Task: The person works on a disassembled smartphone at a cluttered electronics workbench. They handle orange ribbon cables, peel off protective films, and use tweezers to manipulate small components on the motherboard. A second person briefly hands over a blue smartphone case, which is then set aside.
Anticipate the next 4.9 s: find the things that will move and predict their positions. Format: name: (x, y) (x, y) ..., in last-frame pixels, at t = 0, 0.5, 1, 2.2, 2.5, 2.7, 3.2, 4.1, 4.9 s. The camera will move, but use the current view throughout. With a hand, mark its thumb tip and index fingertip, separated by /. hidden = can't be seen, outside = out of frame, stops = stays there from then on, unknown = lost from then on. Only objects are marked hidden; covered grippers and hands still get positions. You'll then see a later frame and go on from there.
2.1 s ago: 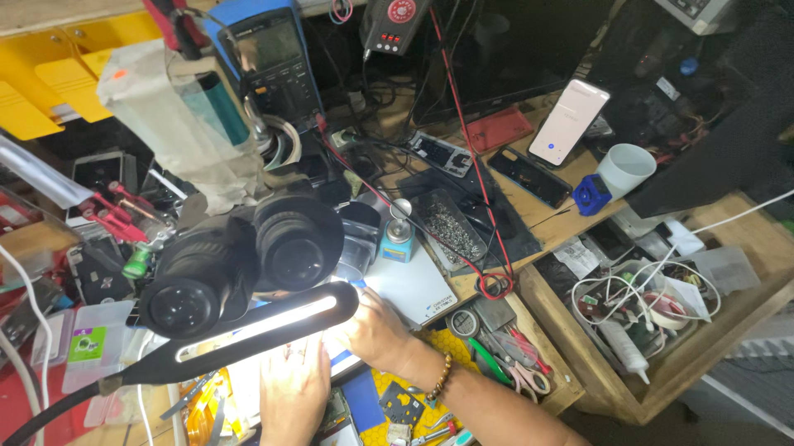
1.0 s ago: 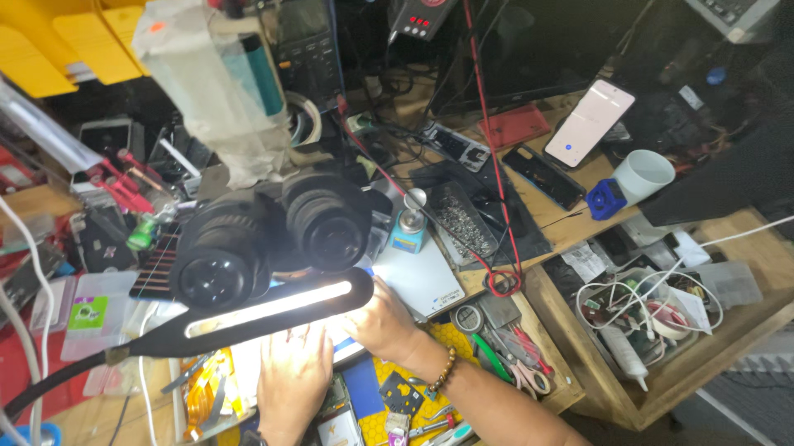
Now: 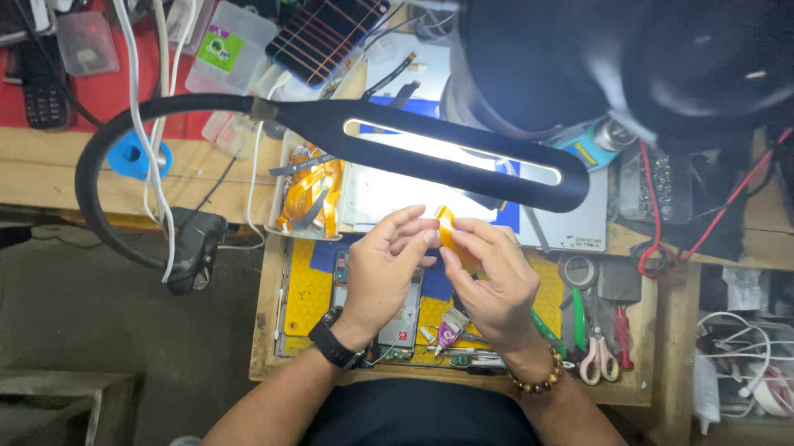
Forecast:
curved orange flex cable: (445, 230) (433, 271) (432, 283) hidden hidden hidden hidden hidden (420, 276)
left hand: (428, 236)/(426, 209) (428, 249)/(434, 233) (433, 258)/(439, 240) (429, 263)/(428, 226) (428, 262)/(426, 223) (429, 259)/(425, 220) (429, 259)/(425, 217) (430, 258)/(422, 212) (425, 250)/(418, 215)
right hand: (446, 249)/(457, 230) (448, 259)/(453, 239) (450, 253)/(446, 239) (440, 251)/(440, 240) (438, 253)/(439, 241) (439, 253)/(440, 241) (441, 251)/(441, 239) (440, 248)/(441, 238) (447, 248)/(446, 233)

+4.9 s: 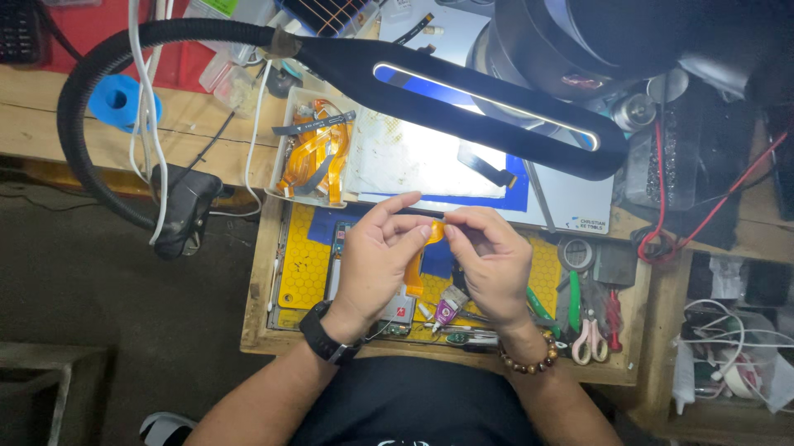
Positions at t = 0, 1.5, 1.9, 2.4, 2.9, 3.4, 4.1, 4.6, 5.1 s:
curved orange flex cable: (418, 258) (433, 265) (430, 246) (382, 149) (365, 121) stops
bunch of orange and black flex cables: (315, 151) (315, 151) (315, 151) (315, 151) (315, 151) (315, 151) (309, 149) (319, 159) (311, 167)
left hand: (426, 230)/(419, 195) (429, 233)/(430, 221) (419, 234)/(417, 230) (334, 214)/(328, 194) (289, 179)/(284, 165) (316, 182)/(303, 155) (303, 166)/(281, 143) (297, 170)/(287, 159) (296, 186)/(282, 157)
right hand: (449, 229)/(448, 214) (447, 238)/(440, 228) (440, 252)/(435, 234) (406, 176)/(403, 157) (398, 216)/(393, 201) (346, 224)/(332, 198) (349, 233)/(335, 205) (341, 241)/(326, 210) (334, 232)/(328, 200)

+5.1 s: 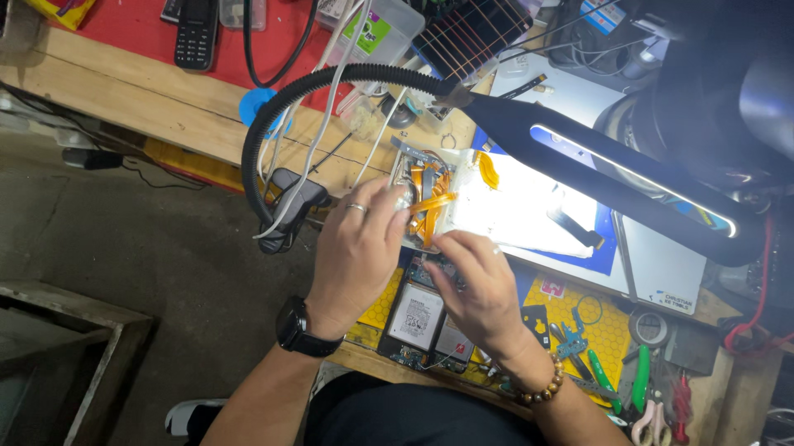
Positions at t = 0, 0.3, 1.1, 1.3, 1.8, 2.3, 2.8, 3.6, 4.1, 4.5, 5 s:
small clear plastic box: (423, 196) (413, 202) (367, 228) (367, 229) (388, 239) (451, 292) (456, 305) (465, 307) (470, 312) stops
bunch of orange and black flex cables: (428, 198) (428, 198) (375, 231) (375, 233) (396, 243) (448, 294) (455, 306) (472, 322) (472, 321) (476, 318) (482, 321)
stained white paper towel: (524, 208) (524, 208) (495, 215) (498, 214) (513, 200) stops
left hand: (406, 214)/(400, 186) (378, 230)/(370, 207) (343, 262)/(333, 221) (343, 266)/(332, 225) (357, 274)/(348, 227) (415, 309)/(415, 254) (419, 306)/(427, 254) (424, 313)/(432, 259) (430, 318)/(438, 264) (423, 310)/(432, 259) (424, 311)/(434, 261)
right hand: (427, 263)/(434, 234) (419, 268)/(427, 235) (449, 243)/(457, 215) (451, 254)/(456, 228) (463, 224)/(471, 204) (454, 308)/(458, 277) (475, 305)/(476, 284) (495, 336)/(484, 317) (497, 340)/(489, 314) (524, 314)/(539, 286) (531, 295)/(539, 273)

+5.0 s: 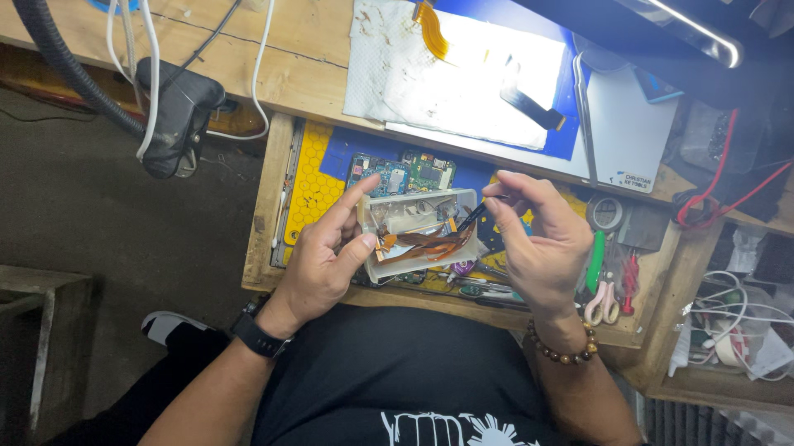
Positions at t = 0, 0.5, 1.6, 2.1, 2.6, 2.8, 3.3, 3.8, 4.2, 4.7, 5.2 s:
small clear plastic box: (422, 232) (426, 234) (419, 240) (427, 239) (426, 240) (426, 238) (423, 241) (415, 239) (337, 131) (294, 81) (281, 60)
bunch of orange and black flex cables: (437, 239) (434, 237) (428, 228) (439, 218) (435, 220) (438, 217) (425, 233) (413, 235) (340, 130) (297, 78) (286, 60)
metal tweezers: (584, 118) (584, 118) (584, 118) (584, 118) (584, 118) (584, 118) (584, 118) (584, 118) (584, 118) (584, 118) (616, 159)
left hand: (369, 238)/(375, 177) (375, 241)/(378, 177) (384, 242)/(390, 177) (387, 236)/(393, 178) (387, 235)/(395, 179) (386, 236)/(394, 179) (383, 238)/(392, 180) (370, 233)/(379, 175) (286, 172)/(275, 114) (293, 147)/(253, 132) (289, 179)/(265, 168)
right hand: (491, 201)/(499, 173) (478, 218)/(478, 205) (442, 233)/(443, 211) (459, 225)/(462, 205) (455, 229)/(456, 206) (459, 226)/(460, 205) (453, 241)/(442, 214) (442, 246)/(451, 224) (493, 230)/(506, 215) (530, 205)/(543, 189) (596, 132)/(617, 113)

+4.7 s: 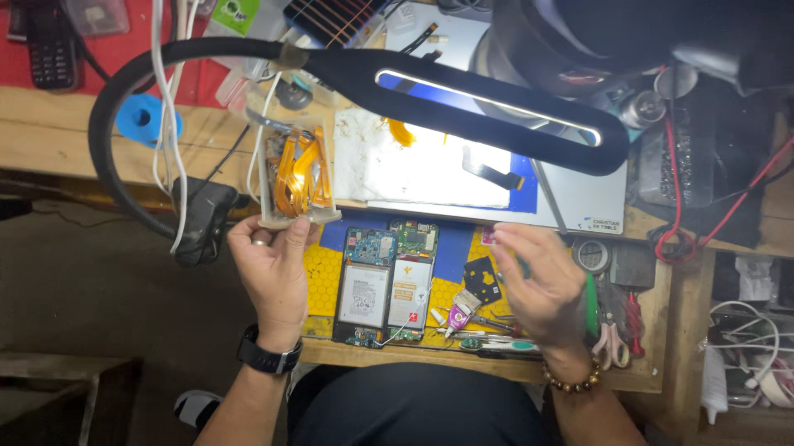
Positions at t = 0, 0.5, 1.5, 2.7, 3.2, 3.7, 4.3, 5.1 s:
curved orange flex cable: (399, 130) (399, 130) hidden (424, 151) (437, 161) (445, 124) (429, 151) (476, 132)
small clear plastic box: (296, 173) (305, 154) stops
bunch of orange and black flex cables: (299, 171) (309, 153) stops
black angled flex cable: (491, 173) (491, 173) (501, 186) (417, 298) stops
metal tweezers: (548, 196) (560, 200) (541, 204) (475, 265) (477, 265) (490, 258) (531, 208) hidden
left hand: (299, 222)/(269, 214) (299, 247)/(280, 241) (437, 147)/(438, 133) (440, 154)/(433, 123) (445, 133)/(446, 116) (435, 121)/(429, 108) (446, 164)/(431, 136) (465, 151)/(461, 132)
right hand: (494, 246)/(499, 232) (539, 180)/(549, 165) (520, 196)/(529, 178) (470, 276)/(467, 255) (472, 273)/(467, 252) (488, 269)/(485, 247) (529, 212)/(532, 188) (523, 184)/(520, 161)

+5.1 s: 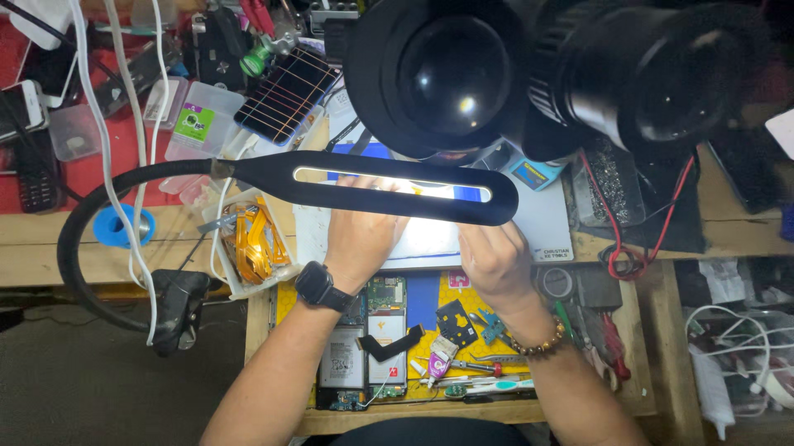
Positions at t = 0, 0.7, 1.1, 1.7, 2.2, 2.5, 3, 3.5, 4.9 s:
left hand: (409, 208)/(401, 193) (400, 209)/(398, 197) (398, 214)/(400, 208) (374, 222)/(378, 208) (381, 230)/(380, 215) (380, 232)/(384, 216) (381, 234)/(381, 220) (384, 234)/(387, 221) (393, 233)/(396, 222)
right hand: (464, 228)/(454, 209) (457, 228)/(451, 213) (461, 232)/(456, 215) (452, 234)/(450, 234) (446, 243)/(450, 245) (442, 249)/(447, 247) (446, 250)/(448, 247) (446, 255)/(451, 253) (450, 260)/(455, 258)

